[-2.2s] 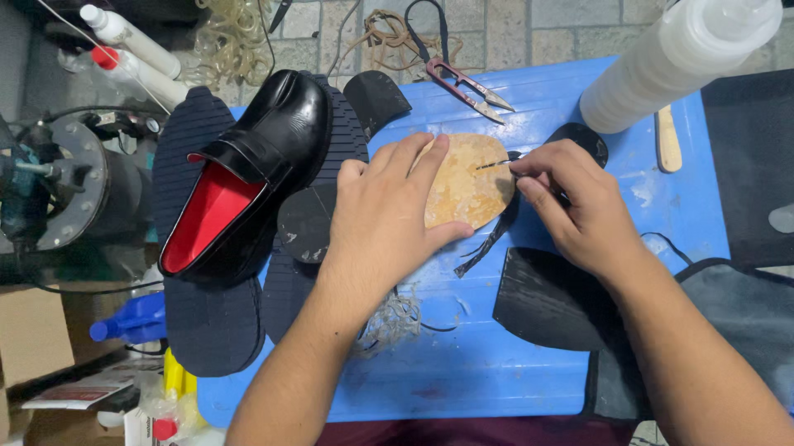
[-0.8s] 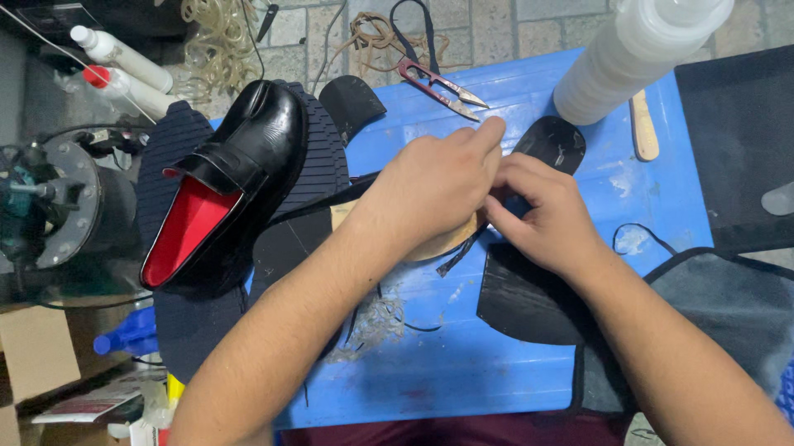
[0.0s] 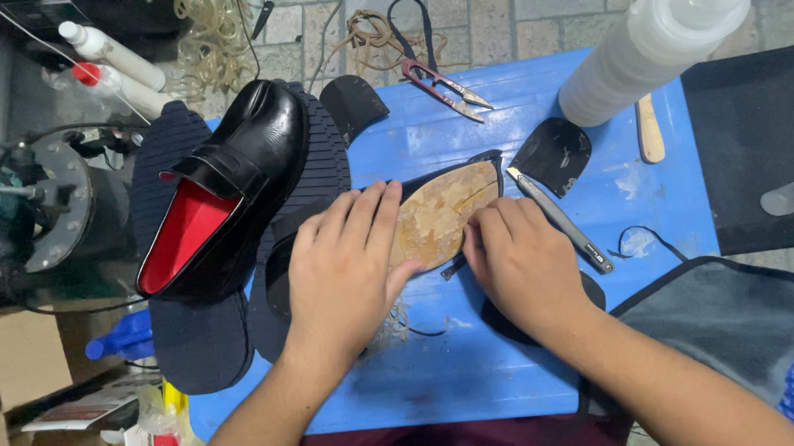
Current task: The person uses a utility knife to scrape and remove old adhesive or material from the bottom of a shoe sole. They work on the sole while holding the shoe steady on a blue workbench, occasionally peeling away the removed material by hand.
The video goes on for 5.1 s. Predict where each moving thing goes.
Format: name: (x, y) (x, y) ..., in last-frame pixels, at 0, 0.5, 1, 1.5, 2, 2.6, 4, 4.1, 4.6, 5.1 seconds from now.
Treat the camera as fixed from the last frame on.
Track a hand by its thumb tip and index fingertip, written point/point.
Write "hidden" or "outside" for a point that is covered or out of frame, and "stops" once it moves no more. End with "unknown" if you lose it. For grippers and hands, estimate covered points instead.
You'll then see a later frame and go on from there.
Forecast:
black shoe with tan leather sole: (403, 229) (401, 227) (386, 230) (392, 240) (388, 225) (387, 209) (381, 208) (383, 207) (387, 207) (393, 204)
silver and red utility knife: (561, 221) (561, 221) (561, 221) (561, 221) (561, 221) (544, 197) (488, 234) (490, 234) (514, 217) (534, 202)
left hand: (421, 266)/(394, 183) (425, 267)/(395, 182) (415, 236)/(396, 190) (377, 201)/(375, 174) (375, 196)/(304, 129) (395, 200)/(366, 121) (408, 209)/(372, 133) (408, 210)/(384, 171) (405, 233)/(404, 223) (435, 258)/(423, 248)
right hand: (469, 234)/(481, 226) (476, 229)/(490, 215) (471, 227)/(476, 208) (470, 230)/(456, 193) (464, 258)/(453, 233) (547, 212)/(549, 180) (458, 263)/(431, 243) (456, 260)/(431, 240) (456, 252)/(436, 237) (503, 205)/(498, 185)

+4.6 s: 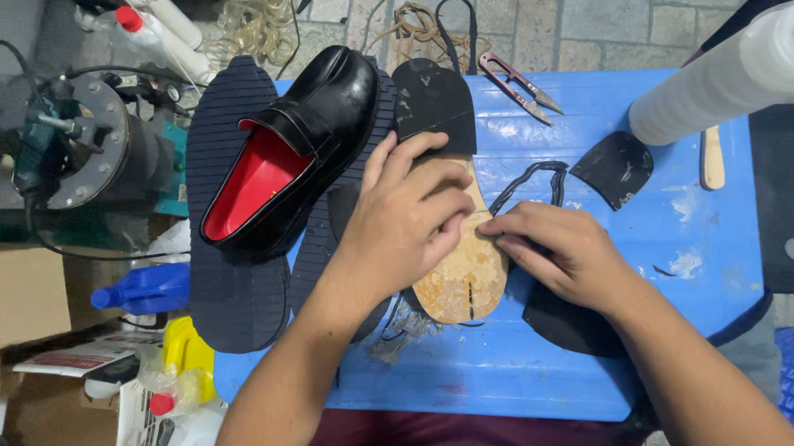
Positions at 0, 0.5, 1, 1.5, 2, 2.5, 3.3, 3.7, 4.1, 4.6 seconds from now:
black shoe with tan leather sole: (447, 192) (453, 190) (453, 191) (439, 188) (440, 190) (442, 190) (445, 195) (448, 196) (461, 189) (469, 183)
silver and red utility knife: (578, 215) (591, 205) (593, 220) (593, 220) (593, 220) (593, 220) (581, 206) (576, 219) (564, 231) (565, 231)
left hand: (461, 221)/(463, 210) (488, 249)/(479, 237) (477, 220)/(473, 207) (466, 252)/(462, 224) (473, 256)/(464, 220) (455, 231)/(453, 214) (439, 208)/(453, 193) (447, 218)/(450, 195) (445, 219)/(462, 197) (459, 226)/(478, 194)
right hand: (503, 247)/(486, 229) (551, 206)/(550, 186) (482, 252)/(487, 215) (477, 260)/(485, 219) (477, 261)/(486, 219) (478, 264)/(484, 220) (561, 221)/(570, 196) (544, 228)/(546, 201) (528, 244)/(523, 219) (509, 250)/(506, 225)

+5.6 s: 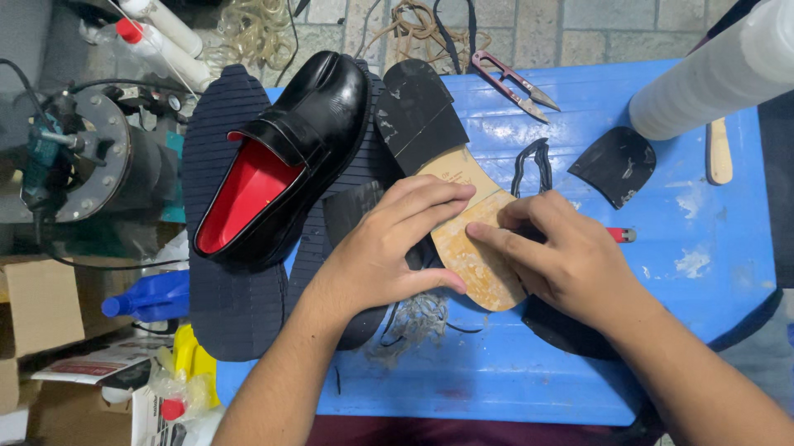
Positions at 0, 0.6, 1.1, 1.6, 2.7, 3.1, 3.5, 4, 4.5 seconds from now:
black shoe with tan leather sole: (458, 186) (455, 190) (440, 204) (435, 204) (434, 196) (433, 201) (438, 196) (435, 202) (441, 196)
silver and red utility knife: (552, 233) (557, 222) (591, 213) (598, 223) (598, 223) (598, 223) (598, 223) (598, 223) (611, 222)
left hand: (464, 290)/(467, 203) (466, 265)/(460, 208) (453, 266)/(462, 238) (462, 263)/(465, 235) (463, 227)/(459, 210) (457, 259)/(459, 235) (455, 242)/(452, 216) (402, 232)/(397, 224) (487, 238)/(481, 223)
right hand: (507, 257)/(470, 225) (517, 231)/(501, 199) (548, 200)/(532, 174) (494, 263)/(492, 199) (477, 255)/(467, 219) (476, 254)/(470, 212) (481, 249)/(472, 212) (480, 253)/(486, 206) (513, 228)/(508, 213)

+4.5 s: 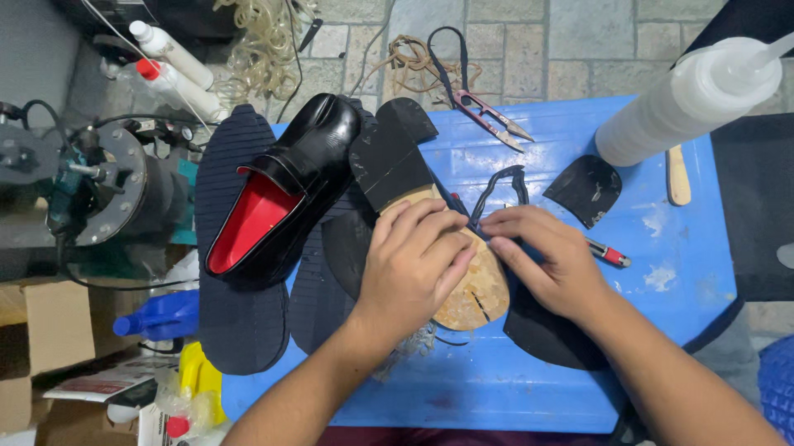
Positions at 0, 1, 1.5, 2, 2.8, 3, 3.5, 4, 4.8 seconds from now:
black shoe with tan leather sole: (428, 217) (438, 208) (445, 204) (425, 213) (451, 188) stops
silver and red utility knife: (577, 240) (563, 240) (556, 223) (559, 229) (512, 241) (508, 239) (509, 243) (509, 241) (508, 254)
left hand: (470, 255)/(464, 241) (463, 251)/(461, 208) (465, 271)/(470, 215) (511, 286)/(422, 208) (451, 269)/(422, 176) (452, 269)/(427, 178) (451, 266)/(424, 178) (455, 265)/(412, 168) (454, 262)/(411, 173)
right hand: (495, 245)/(491, 232) (521, 249)/(518, 229) (513, 255)/(500, 226) (513, 241)/(506, 222) (474, 254)/(473, 234) (471, 256)/(466, 234) (469, 254)/(469, 233) (471, 250)/(469, 227) (462, 254)/(461, 235)

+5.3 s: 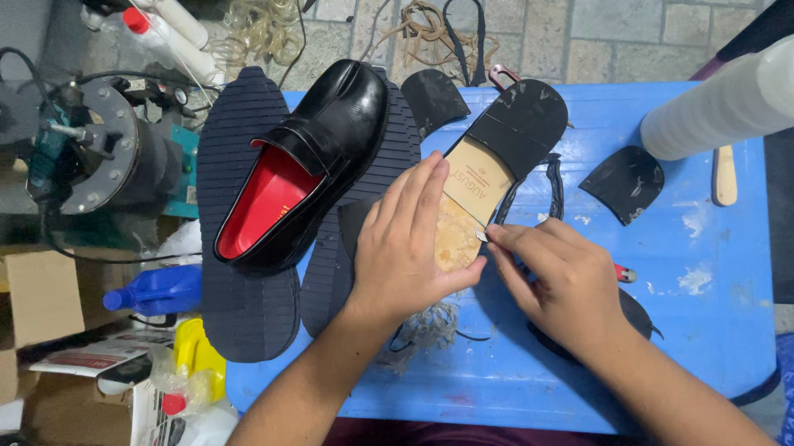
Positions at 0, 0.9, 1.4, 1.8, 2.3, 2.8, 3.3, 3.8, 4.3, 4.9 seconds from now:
black shoe with tan leather sole: (480, 177) (478, 175) (474, 173) (476, 175) (501, 198) (501, 192) (501, 194) (496, 188) (499, 192) (500, 194)
silver and red utility knife: (552, 255) (552, 247) (539, 247) (579, 219) (601, 226) (608, 228) stops
left hand: (479, 259)/(441, 161) (480, 260)/(439, 159) (479, 256)/(432, 156) (478, 262)/(435, 162) (485, 282)/(465, 186) (491, 287)/(474, 210) (482, 270)/(486, 247) (511, 251)/(557, 212) (503, 253)/(525, 233) (475, 267)/(477, 258)
right hand: (496, 250)/(495, 233) (497, 257)/(479, 227) (492, 249)/(476, 219) (551, 214)/(541, 192) (551, 229)/(541, 193) (538, 219)/(526, 169) (533, 223)/(528, 174) (520, 217)/(523, 176) (529, 222)/(526, 175) (524, 223)/(528, 183)

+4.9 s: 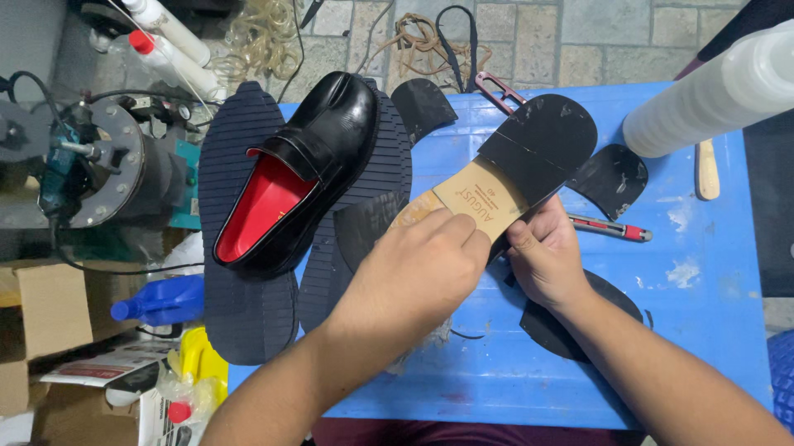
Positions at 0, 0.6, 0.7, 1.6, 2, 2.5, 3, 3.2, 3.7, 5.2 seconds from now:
black shoe with tan leather sole: (486, 196) (487, 196) (485, 197) (485, 201) (494, 208) (514, 217) (489, 187) (482, 180) (478, 159) (481, 165)
silver and red utility knife: (593, 224) (593, 224) (593, 224) (593, 224) (593, 224) (593, 224) (579, 217) (566, 213) (564, 243) (529, 250)
left hand: (463, 266)/(465, 257) (476, 258)/(470, 242) (475, 255)/(469, 240) (459, 277)/(458, 260) (480, 259)/(463, 252) (451, 253)/(441, 204) (426, 221)/(425, 177) (419, 207)/(420, 169) (428, 203)/(419, 162) (421, 201)/(422, 163)
right hand: (512, 223)/(515, 185) (512, 223)/(514, 181) (512, 223)/(514, 178) (511, 230)/(515, 180) (506, 239)/(502, 191) (537, 231)/(510, 190) (535, 205)/(553, 189) (563, 227)/(568, 198) (554, 265)/(546, 230) (477, 270)/(471, 248)

